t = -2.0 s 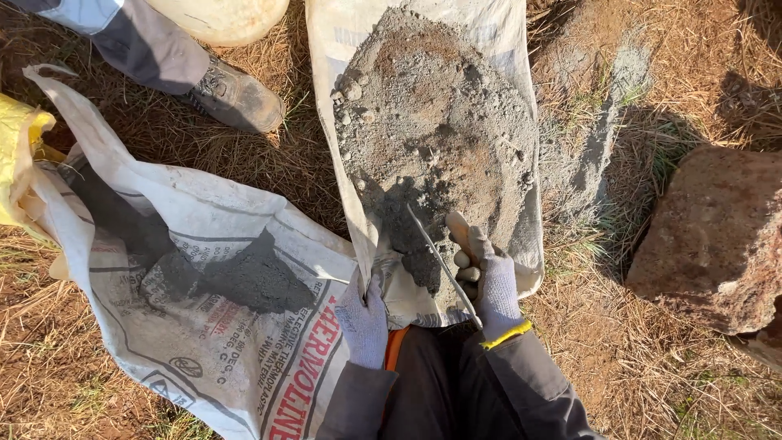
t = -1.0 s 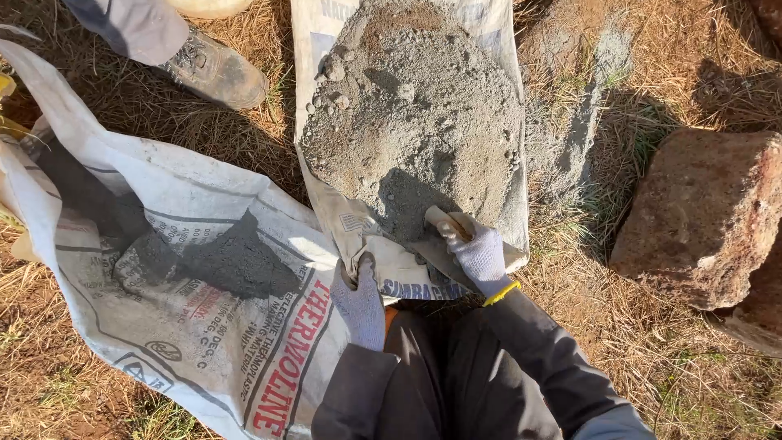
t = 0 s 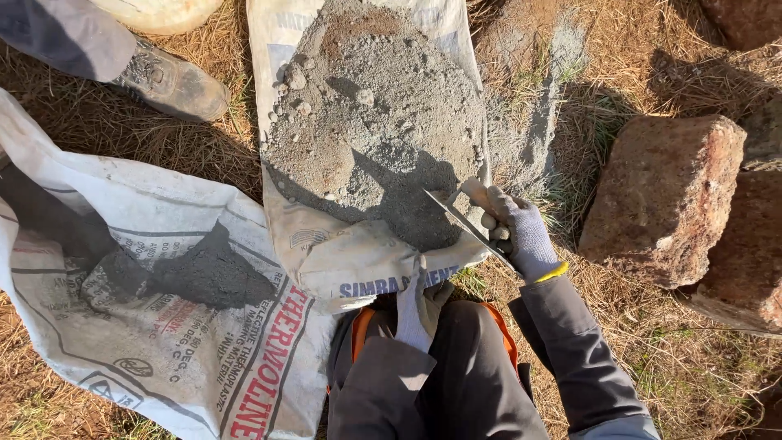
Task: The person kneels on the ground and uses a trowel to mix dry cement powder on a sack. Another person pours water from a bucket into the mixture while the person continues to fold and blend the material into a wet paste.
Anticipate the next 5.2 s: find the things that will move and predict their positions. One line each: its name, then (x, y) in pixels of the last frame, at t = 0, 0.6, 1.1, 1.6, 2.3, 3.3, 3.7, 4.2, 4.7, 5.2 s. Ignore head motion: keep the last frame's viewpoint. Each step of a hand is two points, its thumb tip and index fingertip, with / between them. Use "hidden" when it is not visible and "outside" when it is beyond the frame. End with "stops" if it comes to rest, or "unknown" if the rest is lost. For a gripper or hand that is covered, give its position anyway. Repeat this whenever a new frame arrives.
metal trowel with wooden handle: (470, 220) (530, 203) (575, 199) (573, 210) (416, 169) (454, 58) (428, 86) (395, 90) (375, 17) (430, 89)
white Simba cement sack: (369, 147) (372, 151) (359, 142) (353, 142) (362, 143) (361, 123) (370, 145) (381, 150) (369, 129) (374, 147)
pile of grey cement and sand mix: (373, 125) (373, 125) (372, 115) (361, 105) (352, 122) (361, 117) (352, 110) (341, 107) (351, 122) (356, 124)
left hand: (421, 260)/(413, 238) (502, 285)/(482, 271) (417, 237)/(421, 214) (364, 236)/(352, 219) (469, 279)/(472, 262) (311, 249)/(305, 236) (300, 217)/(275, 220) (299, 239)/(287, 234) (283, 224)/(277, 218) (287, 227)/(275, 221)
right hand: (488, 186)/(481, 202) (565, 175)/(539, 171) (619, 175)/(592, 171) (613, 185)/(591, 181) (400, 159)/(420, 139) (445, 94)/(433, 72) (434, 104)/(422, 102) (403, 110)/(394, 112) (384, 63)/(377, 32) (438, 121)/(436, 105)

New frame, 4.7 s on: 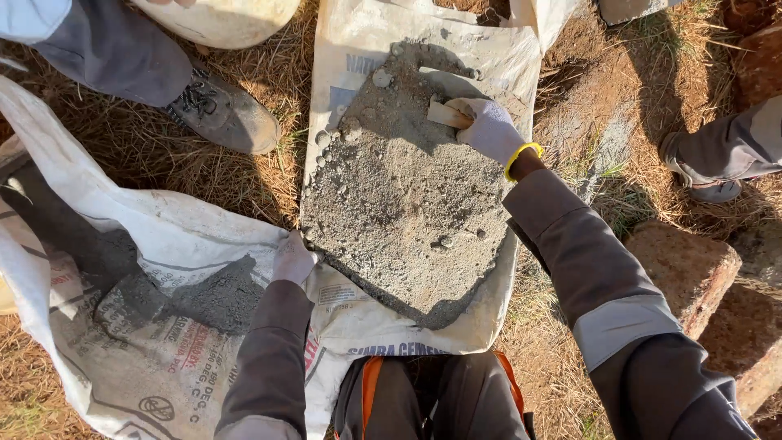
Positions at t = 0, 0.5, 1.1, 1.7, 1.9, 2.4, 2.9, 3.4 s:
metal trowel with wooden handle: (455, 100) (495, 187) (449, 199) (486, 182) (463, 152) (422, 242) (437, 201) (453, 190)
white Simba cement sack: (413, 183) (411, 198) (413, 197) (416, 198) (418, 202) (421, 186) (426, 200) (420, 196)
pile of grey cement and sand mix: (406, 189) (415, 202) (418, 200) (412, 211) (414, 210) (416, 203) (422, 214) (416, 224)
left hand: (314, 266)/(306, 256) (316, 266)/(302, 255) (336, 291)/(328, 285) (327, 304)/(320, 290) (332, 301)/(327, 283) (328, 298)/(326, 284) (341, 305)/(334, 285) (337, 293)/(328, 285)
right hand: (454, 149)/(452, 112) (496, 221)/(495, 200) (441, 228)/(436, 205) (483, 223)/(470, 203) (456, 172)/(445, 171) (421, 287)/(421, 266) (427, 226)/(432, 205) (451, 231)/(448, 211)

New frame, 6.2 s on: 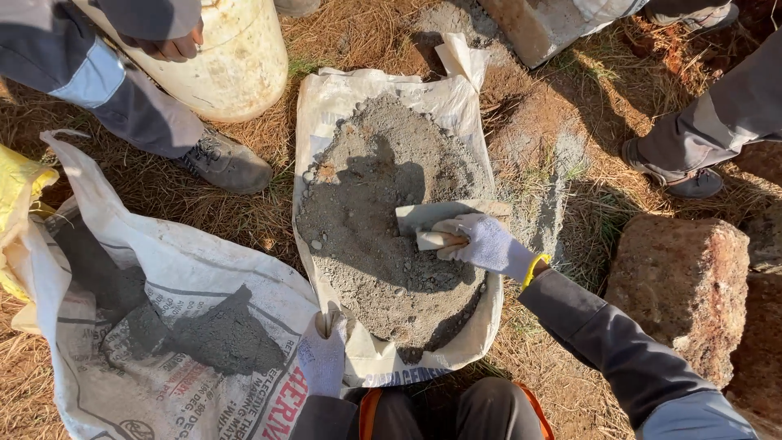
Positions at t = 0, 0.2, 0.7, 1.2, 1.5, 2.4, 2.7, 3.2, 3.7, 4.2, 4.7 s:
metal trowel with wooden handle: (442, 224) (448, 176) (417, 100) (406, 175) (413, 133) (409, 185) (478, 165) (510, 153) (499, 159) (546, 170) (436, 249)
white Simba cement sack: (396, 226) (396, 224) (391, 206) (391, 206) (391, 206) (391, 206) (391, 206) (395, 211) (399, 210) (415, 235) (413, 254)
pile of grey cement and sand mix: (393, 222) (395, 222) (389, 209) (376, 200) (374, 195) (377, 201) (394, 205) (416, 202) (417, 201) (430, 223) (427, 270)
left hand: (333, 315)/(329, 338) (299, 317)/(303, 317) (283, 231)/(263, 208) (291, 237)/(269, 216) (292, 233)/(270, 213) (288, 231)/(265, 211) (281, 215)/(262, 203) (361, 100)/(357, 72) (399, 114)/(379, 112) (401, 163)/(401, 154) (417, 139)/(400, 144)
right hand: (455, 233)/(438, 226) (461, 194)/(449, 177) (430, 122)/(423, 105) (413, 200)/(413, 200) (430, 159)/(423, 153) (421, 206)/(421, 203) (481, 179)/(479, 173) (498, 168)/(504, 154) (489, 182)/(496, 161) (510, 210)/(517, 192) (454, 280)/(451, 256)

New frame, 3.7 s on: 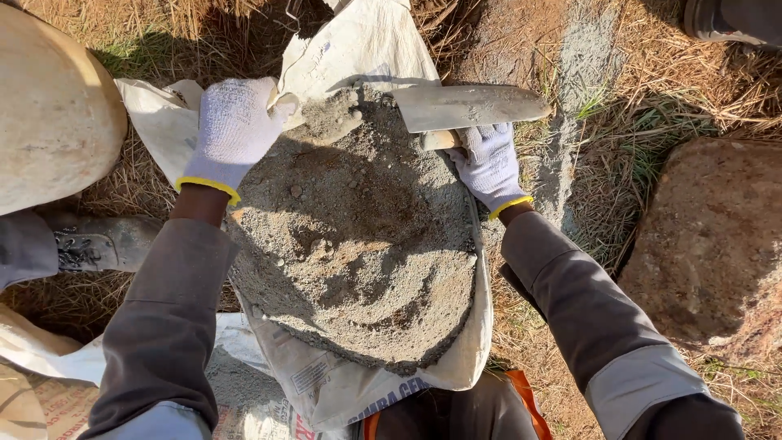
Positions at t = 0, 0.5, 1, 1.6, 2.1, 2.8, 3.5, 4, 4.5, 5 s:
metal trowel with wooden handle: (464, 114) (520, 180) (386, 315) (347, 182) (369, 292) (532, 240) (382, 278) (417, 307) (469, 373) (394, 315)
white Simba cement sack: (348, 220) (367, 279) (362, 326) (343, 308) (335, 249) (340, 237) (328, 242) (340, 262) (333, 262) (326, 262)
pile of grey cement and sand mix: (357, 232) (363, 309) (361, 408) (365, 295) (326, 294) (345, 257) (328, 294) (366, 292) (366, 292) (321, 313)
left hand: (294, 105)/(262, 117) (300, 241)/(295, 227) (290, 255)/(274, 256) (254, 234)/(242, 213) (293, 383)/(264, 374) (504, 350)/(477, 344) (471, 386)/(466, 379) (363, 208)/(360, 203) unknown
right hand: (455, 151)/(460, 121) (477, 235)/(480, 216) (417, 340)/(405, 320) (338, 227)/(353, 198) (374, 325)/(370, 308) (519, 258)/(530, 228) (371, 300)/(371, 276) (407, 338)/(402, 310) (473, 408)/(475, 363) (381, 315)/(394, 277)

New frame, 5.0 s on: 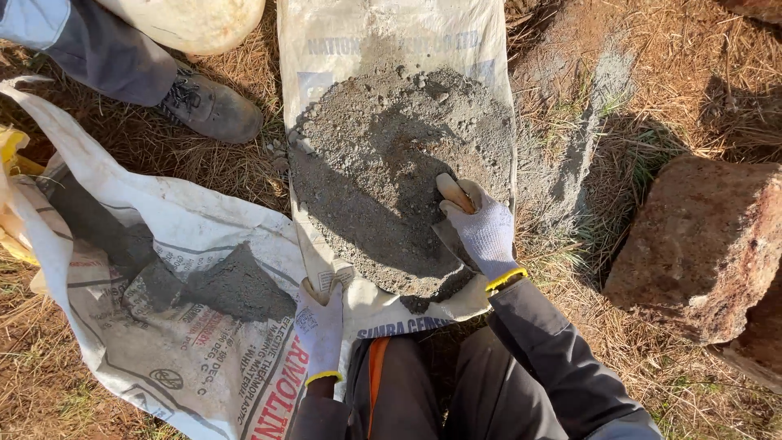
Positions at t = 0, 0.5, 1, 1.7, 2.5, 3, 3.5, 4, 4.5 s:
metal trowel with wooden handle: (452, 210) (421, 253) (441, 173) (452, 131) (438, 151) (440, 168) (439, 206) (492, 223) (488, 220)
pile of grey cement and sand mix: (401, 181) (386, 192) (392, 186) (397, 184) (399, 188) (394, 192) (400, 196) (410, 179) (410, 179)
left hand: (342, 282)/(311, 279) (327, 297)/(324, 316) (307, 320)/(302, 313) (338, 352)/(303, 344) (322, 346)/(297, 328) (319, 346)/(303, 329) (326, 349)/(313, 342) (309, 386)/(288, 385) (333, 347)/(304, 349)
right hand: (445, 203)/(459, 179) (416, 243)/(417, 234) (437, 161)/(438, 149) (449, 163)/(425, 141) (453, 175)/(425, 151) (465, 190)/(434, 172) (458, 235)/(435, 223) (482, 246)/(510, 220) (485, 239)/(511, 214)

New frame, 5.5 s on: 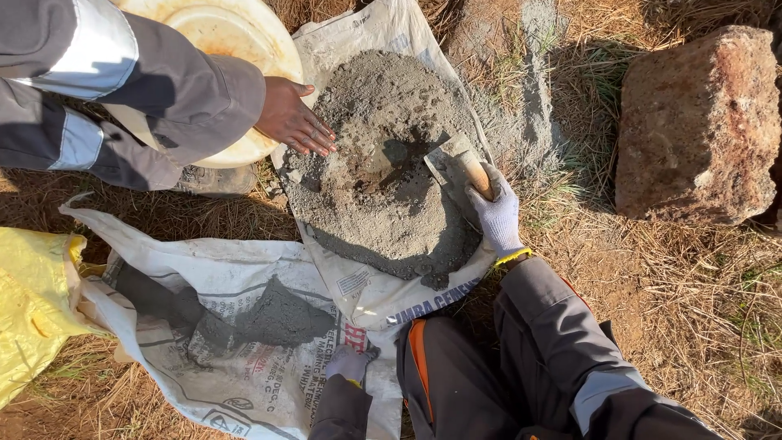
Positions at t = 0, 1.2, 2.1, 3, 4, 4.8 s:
metal trowel with wooden handle: (462, 171) (462, 173) (466, 178) (398, 123) (390, 142) (380, 150)
pile of grey cement and sand mix: (385, 165) (385, 165) (375, 169) (375, 174) (365, 173) (368, 179)
left hand: (383, 350)/(348, 354) (382, 350)/(347, 353) (382, 351)/(352, 356) (369, 352)/(353, 349) (377, 359)/(366, 356) (370, 358)/(365, 357)
right hand: (467, 190)/(481, 164) (468, 189)/(479, 166) (469, 182)/(476, 154) (406, 143)/(396, 138) (396, 171)/(390, 158) (392, 176)/(387, 161)

